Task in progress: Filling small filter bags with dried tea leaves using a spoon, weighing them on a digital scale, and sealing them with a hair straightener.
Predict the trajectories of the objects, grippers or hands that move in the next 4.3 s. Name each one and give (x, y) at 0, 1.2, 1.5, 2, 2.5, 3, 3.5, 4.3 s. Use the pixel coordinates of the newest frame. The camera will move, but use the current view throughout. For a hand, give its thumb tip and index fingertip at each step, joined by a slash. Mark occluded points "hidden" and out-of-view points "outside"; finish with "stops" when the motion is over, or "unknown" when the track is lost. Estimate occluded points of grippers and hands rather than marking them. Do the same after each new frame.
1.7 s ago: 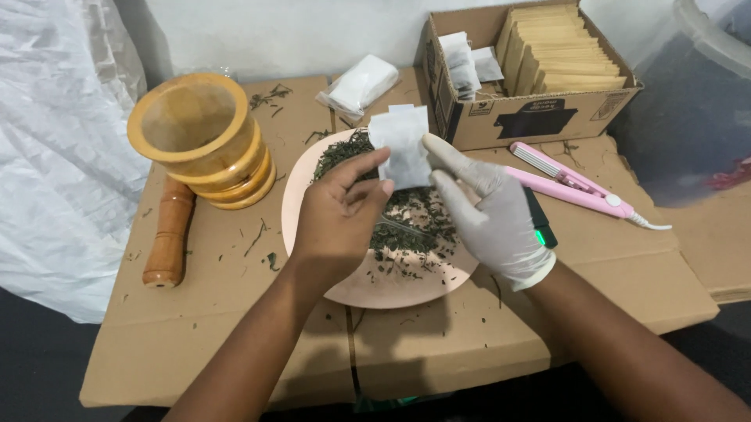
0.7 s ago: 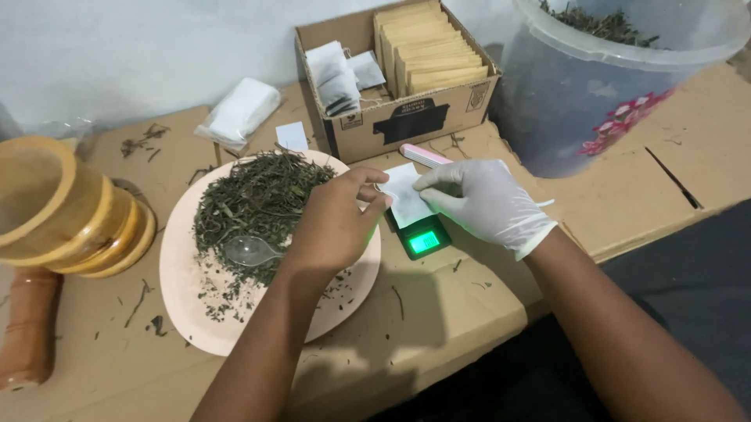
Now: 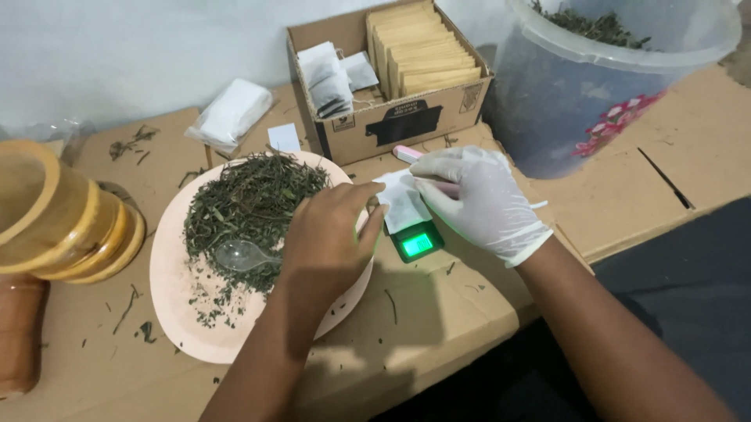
white filter tea bag: (401, 200) (401, 200) (399, 198) (379, 167) (285, 183) (200, 213) (225, 233) (219, 235)
clear plastic spoon: (270, 258) (270, 258) (270, 258) (270, 258) (270, 258) (270, 258) (277, 260) (296, 253)
left hand: (381, 208)/(382, 189) (385, 218)/(388, 197) (372, 215)/(388, 193) (364, 181)/(359, 156) (286, 202)/(275, 175) (220, 226)/(225, 211) (213, 250)/(220, 245) (197, 243)/(200, 233)
right hand: (416, 188)/(404, 170) (418, 196)/(407, 184) (413, 199)/(408, 186) (399, 172)/(394, 154) (313, 186)/(321, 168) (234, 222)/(234, 196) (306, 280)/(303, 258) (310, 253)/(316, 244)

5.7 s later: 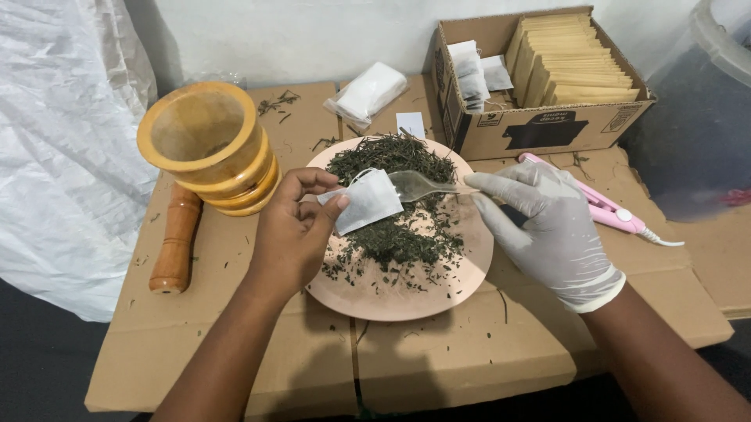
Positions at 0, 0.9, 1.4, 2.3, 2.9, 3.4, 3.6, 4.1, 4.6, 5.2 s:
white filter tea bag: (365, 203) (379, 199) (383, 205) (383, 204) (380, 204) (367, 194) (358, 189) (339, 175) (340, 175) (352, 181)
clear plastic spoon: (437, 188) (427, 202) (427, 207) (426, 208) (424, 207) (430, 197) (433, 195) (437, 195) (433, 199) (445, 185)
left hand: (339, 198)/(330, 185) (359, 212)/(360, 191) (359, 218)/(360, 193) (359, 217)/(358, 192) (356, 215)/(355, 189) (344, 207)/(344, 179) (336, 205)/(335, 178) (319, 190)/(314, 163) (319, 190)/(314, 165) (332, 198)/(327, 170)
right hand: (475, 200)/(467, 180) (464, 211)/(452, 200) (455, 216)/(446, 200) (447, 214)/(438, 199) (450, 212)/(444, 196) (453, 203)/(450, 191) (457, 201)/(454, 188) (469, 207)/(465, 188) (468, 206)/(463, 191) (477, 195)/(474, 176)

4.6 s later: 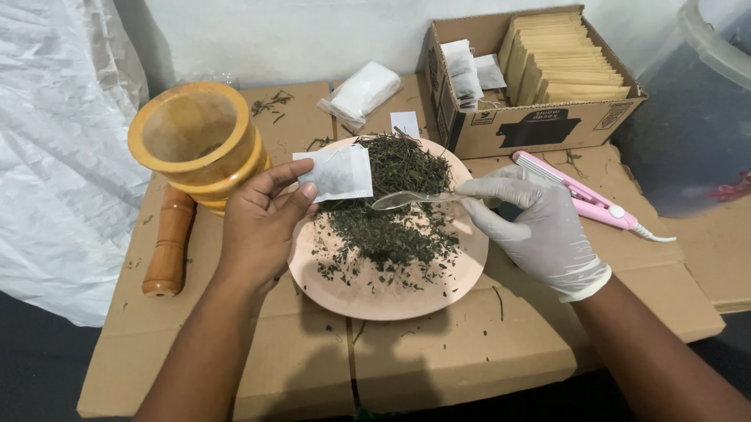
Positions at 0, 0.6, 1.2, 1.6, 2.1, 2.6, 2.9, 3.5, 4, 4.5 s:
white filter tea bag: (334, 175) (347, 181) (343, 168) (353, 169) (394, 206) (395, 209) (391, 206) (385, 180) (474, 175) (521, 194)
clear plastic spoon: (428, 198) (439, 183) (438, 181) (392, 230) stops
left hand: (314, 190)/(308, 165) (326, 198)/(322, 170) (325, 201)/(315, 168) (350, 209)/(328, 173) (371, 203)/(382, 199) (387, 215)/(392, 212) (368, 209)/(372, 206) (363, 217)/(373, 186) (446, 200)/(454, 177) (504, 200)/(504, 192)
right hand: (463, 204)/(457, 189) (471, 193)/(468, 175) (469, 197)/(463, 178) (419, 212)/(412, 183) (419, 203)/(410, 193) (404, 210)/(403, 203) (417, 202)/(415, 199) (415, 210)/(407, 187) (491, 176)/(500, 167) (529, 199)/(528, 188)

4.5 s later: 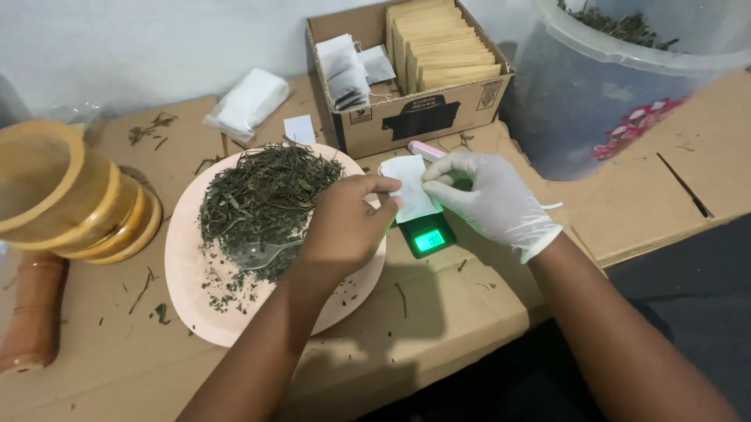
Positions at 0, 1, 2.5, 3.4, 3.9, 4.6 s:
white filter tea bag: (410, 188) (412, 194) (412, 194) (408, 170) (431, 150) (401, 155)
pink hair straightener: (431, 154) (431, 154) (431, 154) (431, 154) (431, 154) (483, 141)
left hand: (395, 196)/(399, 186) (395, 191)/(399, 169) (393, 200)/(397, 180) (396, 202)/(390, 174) (420, 167)/(404, 157) (377, 166)/(374, 166)
right hand: (422, 190)/(421, 179) (429, 178)/(420, 162) (430, 186)/(420, 175) (423, 183)/(422, 159) (457, 159)/(447, 134) (460, 164)/(475, 107)

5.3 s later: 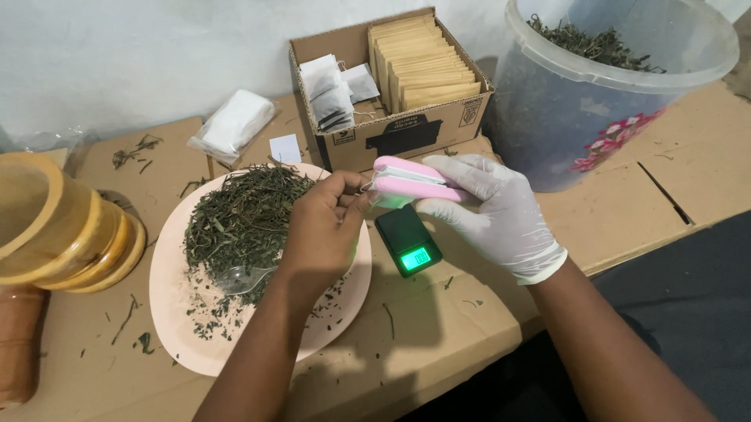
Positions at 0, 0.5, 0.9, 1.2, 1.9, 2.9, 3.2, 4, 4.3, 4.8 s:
white filter tea bag: (391, 196) (391, 196) (389, 197) (389, 197) (389, 197) (391, 216) stops
pink hair straightener: (437, 185) (435, 186) (433, 188) (434, 188) (434, 189) (426, 202) stops
left hand: (374, 194)/(378, 190) (370, 195)/(380, 190) (372, 195)/(380, 188) (372, 195)/(380, 189) (370, 197)/(378, 187) (398, 210)/(384, 185) stops
right hand: (417, 210)/(423, 160) (417, 208)/(424, 161) (415, 209)/(423, 164) (415, 213)/(423, 165) (418, 209)/(424, 164) (408, 220)/(411, 179) stops

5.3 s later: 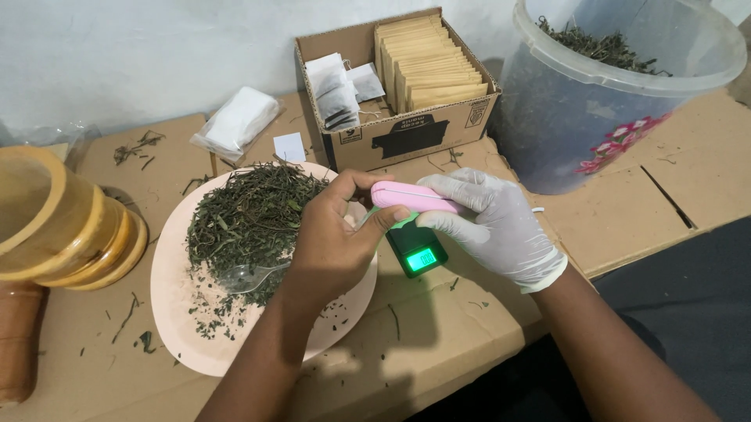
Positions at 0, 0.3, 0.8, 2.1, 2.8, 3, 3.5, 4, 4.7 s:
white filter tea bag: (400, 217) (400, 216) (400, 217) (367, 187) (369, 186) (371, 187) (378, 185) (356, 104) (324, 69)
pink hair straightener: (434, 200) (434, 201) (434, 201) (461, 192) (457, 197) stops
left hand: (404, 211)/(389, 186) (405, 210)/(391, 187) (405, 212)/(390, 185) (364, 182)/(340, 183) (364, 181)/(346, 186) (364, 180)/(350, 186) (373, 189)/(364, 187) (373, 145)/(357, 131) (326, 92)/(311, 83)
right hand: (416, 221)/(419, 179) (415, 221)/(417, 179) (418, 220)/(420, 179) (433, 205)/(455, 173) (423, 211)/(448, 173) (431, 189)/(443, 153) (412, 205)/(403, 187) (382, 115)/(382, 98) (333, 73)/(337, 64)

